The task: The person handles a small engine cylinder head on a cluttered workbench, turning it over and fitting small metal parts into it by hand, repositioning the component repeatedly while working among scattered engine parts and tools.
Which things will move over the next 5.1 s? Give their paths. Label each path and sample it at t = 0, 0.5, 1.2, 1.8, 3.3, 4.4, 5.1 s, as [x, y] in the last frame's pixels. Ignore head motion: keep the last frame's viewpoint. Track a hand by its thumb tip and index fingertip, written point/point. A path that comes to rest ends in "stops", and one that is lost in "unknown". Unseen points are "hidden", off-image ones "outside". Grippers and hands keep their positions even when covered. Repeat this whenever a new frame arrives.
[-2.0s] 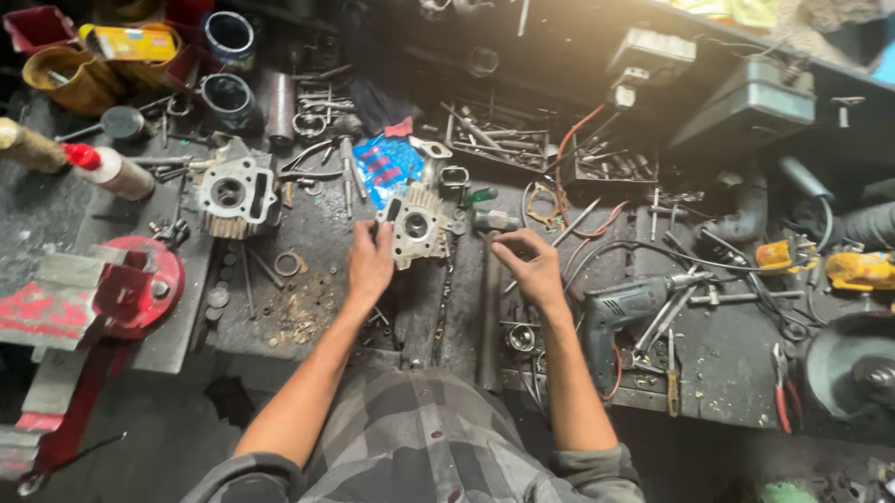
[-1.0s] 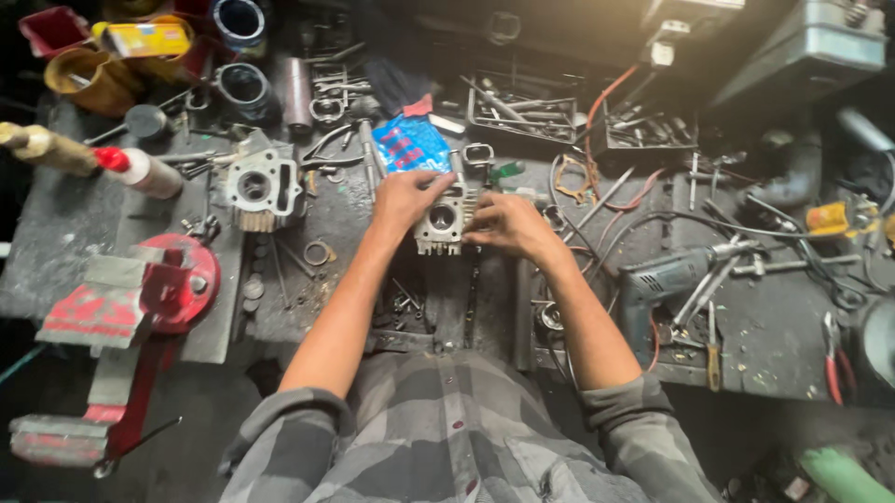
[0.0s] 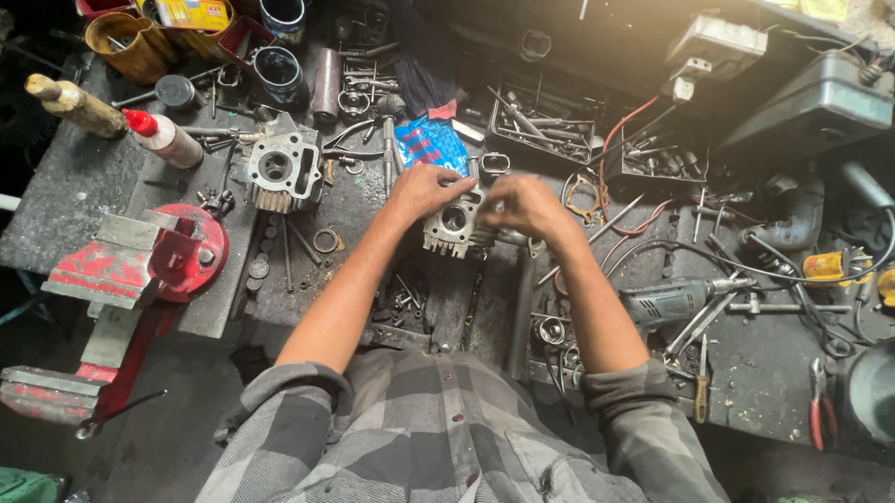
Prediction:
left hand: [474, 183]/[461, 179] [477, 177]/[464, 184] [482, 169]/[465, 182] [442, 215]/[422, 203] [481, 267]/[446, 202] stops
right hand: [484, 217]/[483, 205] [483, 216]/[482, 203] [480, 200]/[475, 187] [507, 236]/[510, 217] [490, 239]/[493, 230] stops

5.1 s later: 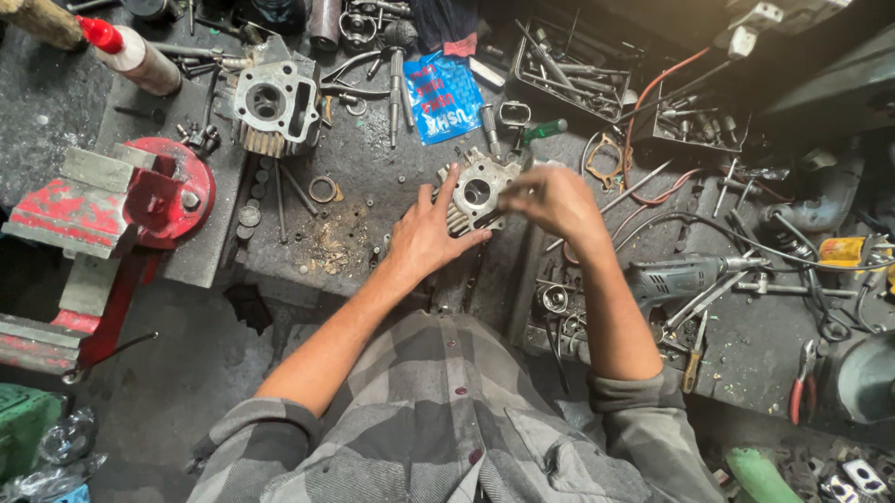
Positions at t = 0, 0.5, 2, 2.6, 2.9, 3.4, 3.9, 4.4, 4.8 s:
small finned aluminium cylinder head: [477, 193] [479, 192] [458, 168] [449, 153] stops
small metal engine valve: [497, 208] [499, 211] [494, 227] [461, 195] [462, 187] [470, 174] [464, 177] [457, 183] [457, 183]
left hand: [486, 240]/[453, 163] [487, 240]/[450, 163] [464, 213]/[442, 161] [454, 185]/[433, 138] stops
right hand: [500, 207]/[502, 193] [503, 207]/[510, 194] [494, 237]/[494, 232] [469, 193]/[474, 199] [472, 188]/[482, 191] [470, 182]/[480, 181] stops

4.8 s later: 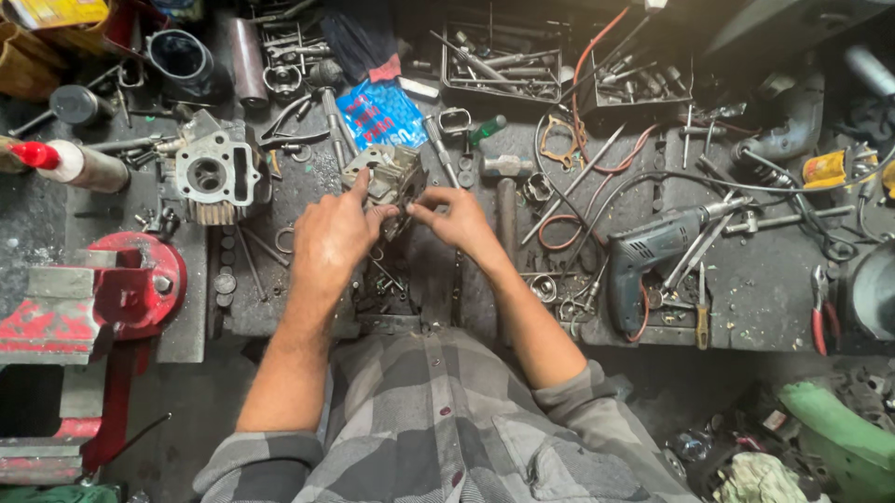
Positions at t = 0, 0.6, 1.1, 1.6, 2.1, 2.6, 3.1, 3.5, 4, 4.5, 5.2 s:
small metal engine valve: [407, 207] [414, 202] [412, 205] [416, 200] [414, 203] [417, 195] [414, 208] [416, 205] [417, 207] [431, 191] [417, 202]

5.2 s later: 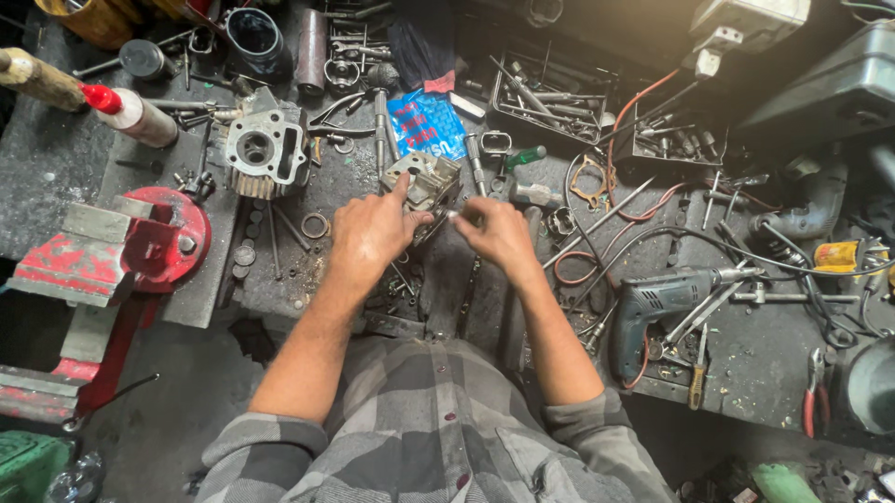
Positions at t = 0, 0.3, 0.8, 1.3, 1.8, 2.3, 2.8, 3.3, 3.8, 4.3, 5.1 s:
small finned aluminium cylinder head: [422, 187] [424, 188] [424, 186] [431, 183] [437, 191] [437, 203] [436, 210] [437, 210] [436, 209] [430, 200] [434, 199]
left hand: [431, 217]/[402, 174] [431, 216]/[404, 174] [431, 217]/[404, 173] [438, 219]/[409, 174] [444, 230]/[415, 185] [434, 246]/[415, 198] [435, 255]/[417, 207] [435, 251]/[417, 202] [433, 249]/[416, 200] [413, 242]/[411, 192] [420, 236]/[410, 189]
right hand: [450, 222]/[464, 220] [453, 217]/[466, 215] [448, 221]/[456, 223] [454, 216]/[462, 217] [459, 223]/[470, 222] [455, 238]/[465, 236] [452, 245]/[464, 246] [453, 245]/[465, 244] [451, 240]/[460, 239] [442, 261]/[449, 242] [453, 232]/[458, 227]

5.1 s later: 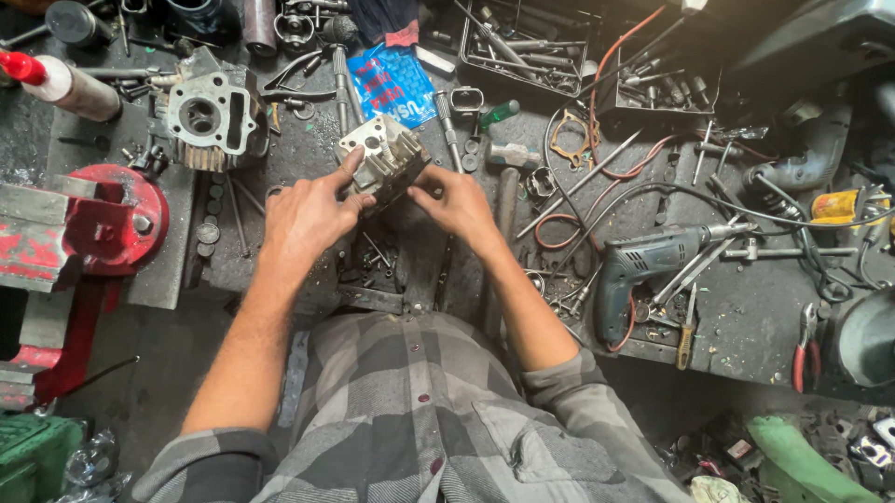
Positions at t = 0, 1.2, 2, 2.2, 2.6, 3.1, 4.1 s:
small finned aluminium cylinder head: [385, 159] [370, 138] [372, 141] stops
left hand: [372, 200]/[359, 150] [367, 177]/[351, 127] [386, 188]/[352, 137] [384, 187]/[352, 136] [385, 198]/[354, 145] [370, 193]/[353, 139] [371, 193]/[352, 137]
right hand: [412, 195]/[420, 190] [403, 176]/[414, 174] [414, 170]/[425, 177] [410, 172]/[424, 177] [418, 189]/[424, 191] [401, 188]/[413, 189] [407, 184]/[424, 176]

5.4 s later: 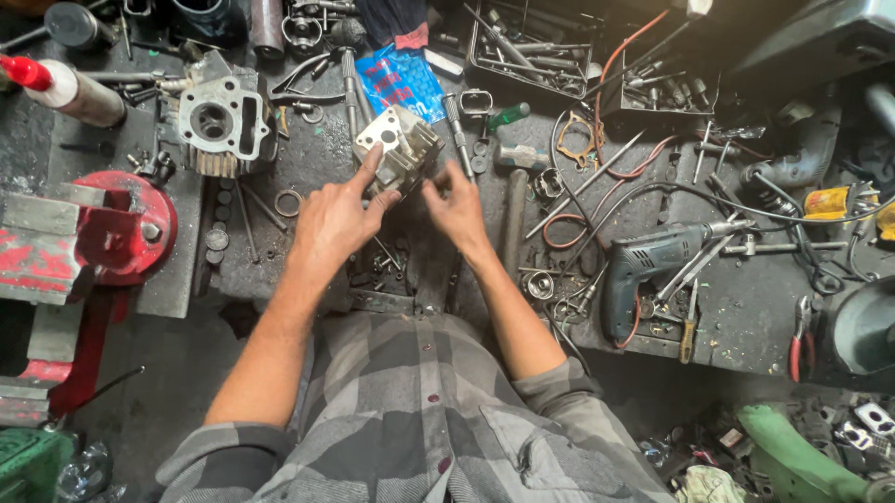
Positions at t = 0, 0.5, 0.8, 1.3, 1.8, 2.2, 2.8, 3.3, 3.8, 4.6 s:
small finned aluminium cylinder head: [397, 149] [400, 151] [398, 152] [398, 155] [388, 166] [388, 165] [387, 159] stops
left hand: [395, 197]/[378, 143] [396, 202]/[380, 147] [398, 203]/[381, 149] [394, 206]/[381, 152] [371, 221]/[362, 169] [372, 221]/[362, 168] [371, 213]/[361, 157] stops
right hand: [421, 182]/[434, 182] [416, 185]/[429, 188] [420, 183]/[432, 183] [417, 191]/[428, 191] [415, 201]/[425, 196] [415, 206]/[421, 188] [410, 205]/[419, 211] [407, 200]/[419, 192] [407, 199]/[418, 191] [407, 193]/[417, 185]

